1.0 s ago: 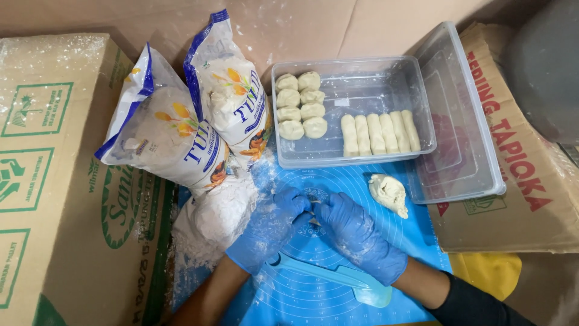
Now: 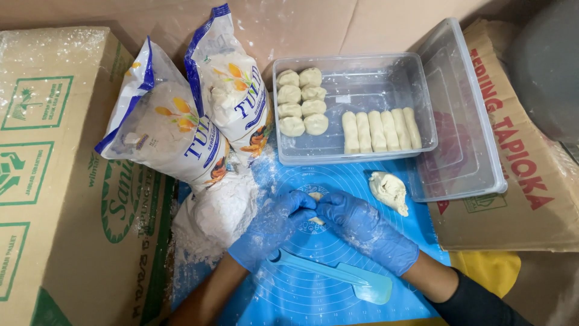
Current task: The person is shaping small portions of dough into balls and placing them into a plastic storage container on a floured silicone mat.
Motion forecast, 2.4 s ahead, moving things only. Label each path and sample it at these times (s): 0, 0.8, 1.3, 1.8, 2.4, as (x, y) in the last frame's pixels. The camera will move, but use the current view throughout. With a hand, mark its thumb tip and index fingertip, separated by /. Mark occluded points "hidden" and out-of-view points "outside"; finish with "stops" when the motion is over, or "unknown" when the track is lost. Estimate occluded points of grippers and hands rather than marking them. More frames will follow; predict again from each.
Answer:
small piece of dough: (315, 210) (329, 214) (314, 211) (326, 208) (319, 215)
right hand: (317, 217)/(316, 205) (324, 219)/(308, 186) (320, 220)/(317, 217) (320, 213)/(321, 199) (324, 217)/(315, 212)

